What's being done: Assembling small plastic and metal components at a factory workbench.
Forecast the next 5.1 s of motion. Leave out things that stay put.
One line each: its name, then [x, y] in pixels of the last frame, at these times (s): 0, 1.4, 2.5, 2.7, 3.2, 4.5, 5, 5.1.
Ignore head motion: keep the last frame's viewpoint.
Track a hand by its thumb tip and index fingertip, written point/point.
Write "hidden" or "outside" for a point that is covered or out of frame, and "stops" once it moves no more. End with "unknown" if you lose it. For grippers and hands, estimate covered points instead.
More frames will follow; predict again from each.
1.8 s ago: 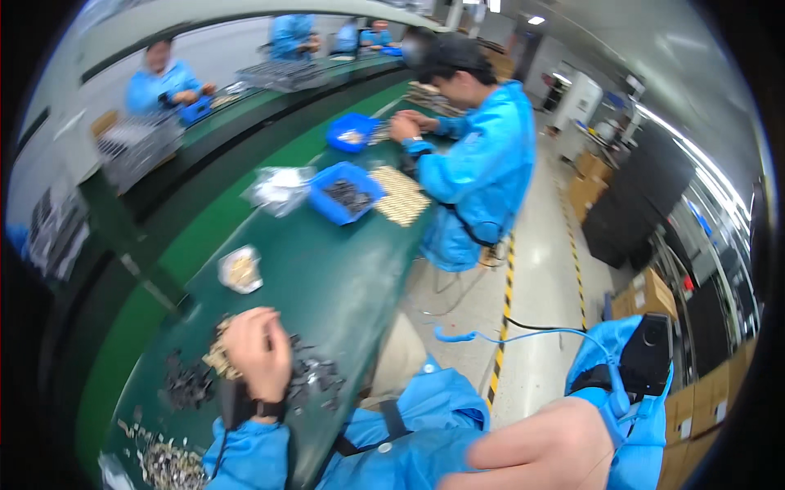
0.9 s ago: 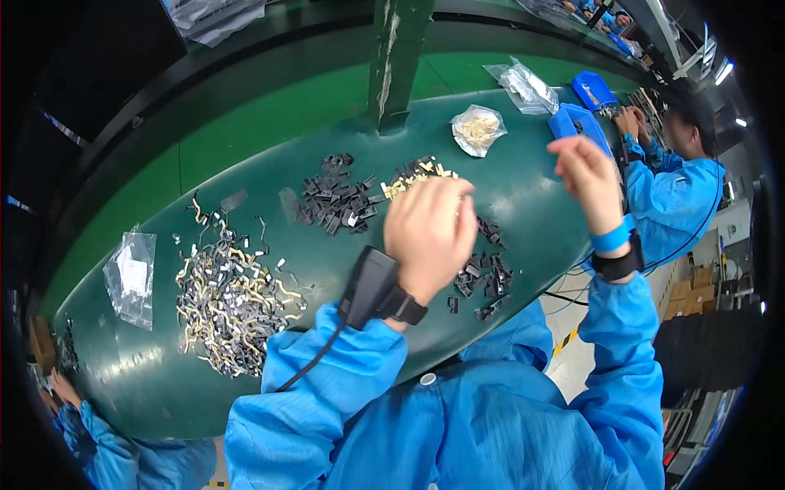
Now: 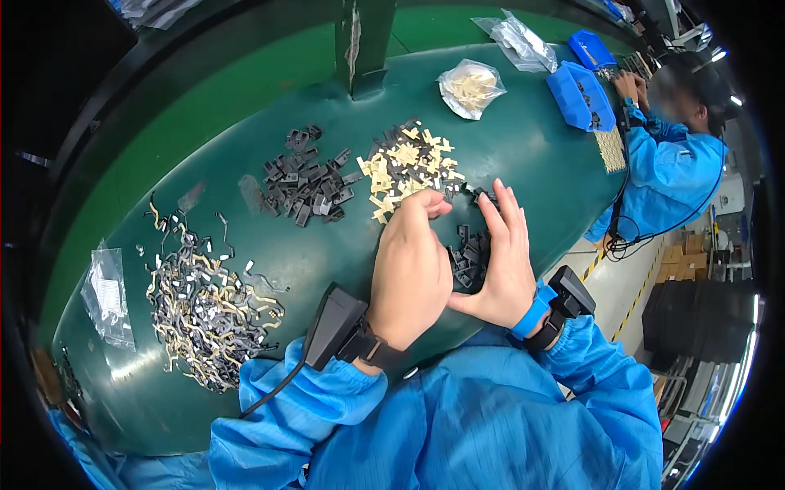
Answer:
pile of black plastic housings: [469, 255] [457, 263] [452, 266] [461, 251] [473, 255] stops
pile of beige and black adhesive strips: [408, 169] [408, 169] [408, 169] [408, 169] [432, 154] [428, 129] [417, 133] [407, 131]
left hand: [424, 235]/[437, 200] [420, 247]/[414, 212] [435, 237]/[408, 179] [443, 229]/[411, 173] [447, 180]/[414, 137] [482, 295]/[432, 211] [454, 170]/[377, 120] [455, 144]/[374, 105]
right hand: [442, 297]/[485, 196] [437, 289]/[459, 196] [434, 292]/[441, 224] [462, 262]/[464, 208] [459, 237]/[451, 229] [484, 157]/[463, 165] [433, 129]/[417, 89] [418, 130]/[400, 89]

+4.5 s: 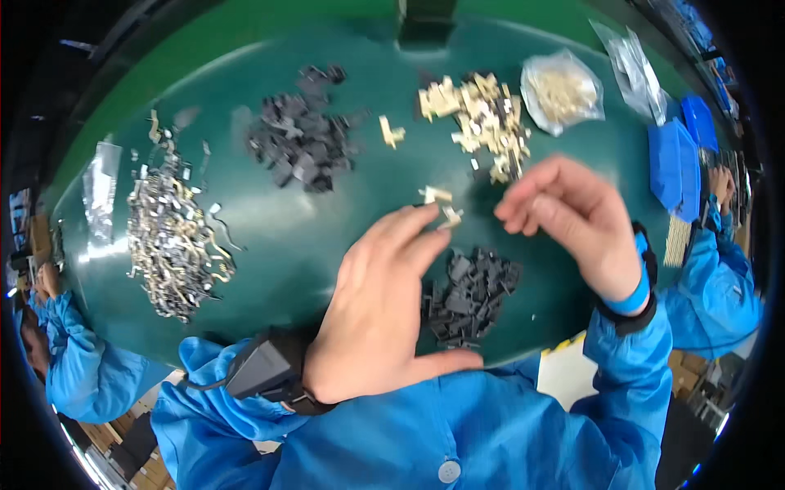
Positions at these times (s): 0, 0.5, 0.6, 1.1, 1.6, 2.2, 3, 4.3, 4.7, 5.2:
pile of beige and black adhesive strips: [481, 120] [476, 115] [466, 107] [472, 166] stops
black adhesive flex strip: hidden hidden hidden hidden hidden [486, 191] [458, 200] [456, 214] [465, 205] [452, 195]
left hand: [459, 348]/[443, 229] [498, 186]/[421, 85] [513, 153]/[424, 65] [428, 248]/[417, 119] [463, 353]/[456, 262] [454, 191]/[465, 153] [437, 210]/[439, 210] [438, 222]/[435, 210] [467, 227]/[459, 195] [439, 213]/[435, 197]
right hand: [540, 192]/[509, 187] [493, 123]/[490, 64] [473, 117]/[469, 57] [551, 171]/[536, 121] [526, 218]/[532, 192] [510, 200]/[523, 187] [477, 204]/[483, 192] [478, 222]/[477, 207] [471, 221]/[477, 205] [477, 215]/[481, 187]

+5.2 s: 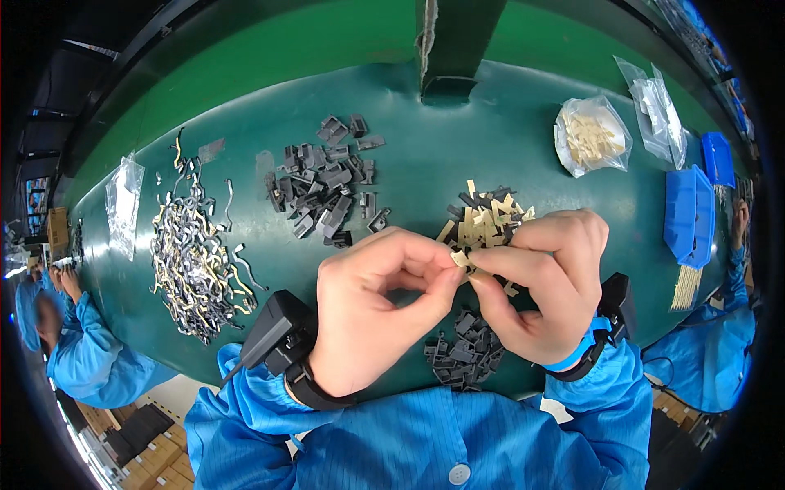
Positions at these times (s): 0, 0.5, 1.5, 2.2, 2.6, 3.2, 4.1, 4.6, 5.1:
black adhesive flex strip: [462, 260] [468, 267] [458, 249] [458, 258] [465, 259] [509, 238] [494, 274] stops
clear bag of beige paper scraps: [592, 136] [592, 136] [593, 140] [574, 179] stops
left hand: [449, 274]/[447, 260] [446, 277]/[449, 267] [445, 269]/[446, 256] [451, 263]/[426, 243] [456, 261]/[430, 240] [454, 311]/[458, 299] [432, 283]/[446, 268] [433, 296]/[441, 286] [434, 293]/[439, 282]
right hand: [485, 277]/[489, 259] [491, 268]/[490, 257] [603, 174]/[617, 168] [481, 286]/[479, 278] [487, 269]/[487, 269] [503, 255]/[517, 241] [482, 296]/[497, 275] [477, 298]/[503, 272] [474, 295]/[500, 270]

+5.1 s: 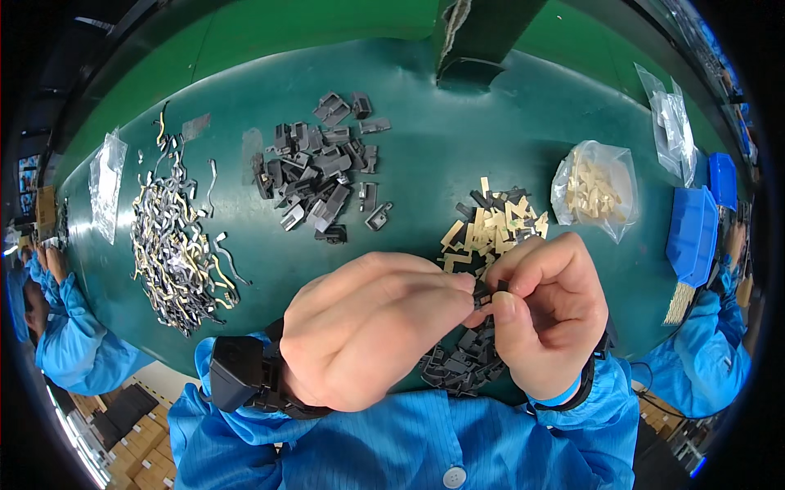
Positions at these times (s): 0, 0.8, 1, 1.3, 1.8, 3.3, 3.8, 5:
left hand: [438, 301]/[449, 295] [441, 302]/[452, 300] [442, 303]/[453, 300] [439, 304]/[453, 303] [438, 292]/[453, 295] [434, 293]/[445, 311] [434, 295]/[448, 309] [440, 291]/[458, 304]

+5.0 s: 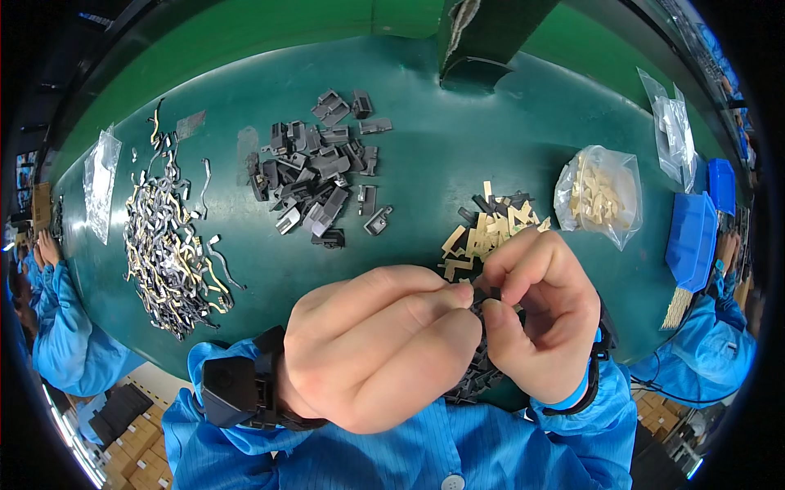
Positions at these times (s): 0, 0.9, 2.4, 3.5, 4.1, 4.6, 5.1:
black adhesive flex strip: [493, 295] [497, 293] [483, 319] [478, 304] [460, 289] [470, 287] [488, 302]
small black plastic housing: [478, 300] [477, 311] [482, 317] [477, 300] [452, 272] [460, 273] [479, 301]
left hand: [441, 299]/[461, 314] [433, 306]/[449, 317] [437, 352]/[464, 329] [440, 318]/[471, 312] [438, 287]/[443, 254] [452, 285]/[439, 247] [464, 316]/[442, 279]
right hand: [477, 315]/[504, 296] [486, 316]/[499, 292] [472, 342]/[498, 316] [466, 319]/[486, 308] [659, 222]/[678, 229] [589, 286]/[617, 263] [473, 331]/[501, 294]

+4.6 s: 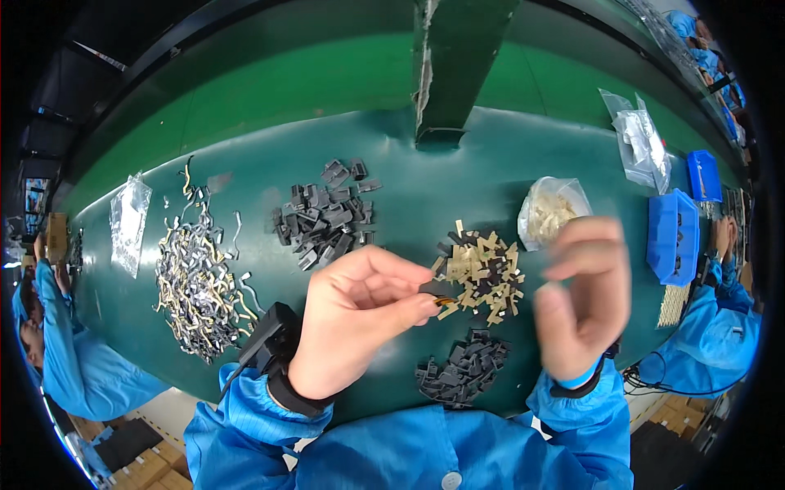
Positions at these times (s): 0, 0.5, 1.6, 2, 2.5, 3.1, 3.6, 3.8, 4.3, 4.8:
black adhesive flex strip: [444, 300] [458, 310] [453, 304] [452, 302] [462, 299] [338, 246] hidden hidden hidden hidden
small black plastic housing: [435, 290] [451, 310] [414, 300] [447, 303] [457, 301] [334, 244] hidden hidden hidden hidden
left hand: [429, 300]/[417, 272] [441, 322]/[421, 295] [407, 314]/[390, 295] [425, 303]/[417, 294] [436, 301]/[426, 291] [318, 258]/[316, 241] [420, 301]/[435, 270] [432, 305]/[453, 269] [431, 305]/[441, 271] [439, 308]/[433, 285]
right hand: [540, 289]/[558, 267] [450, 334]/[466, 302] [437, 307]/[447, 301] [464, 303]/[457, 280] [453, 315]/[463, 285] [503, 269]/[506, 258] [483, 287]/[498, 260] [482, 287]/[497, 260] [483, 287]/[496, 269] [480, 298]/[500, 292]

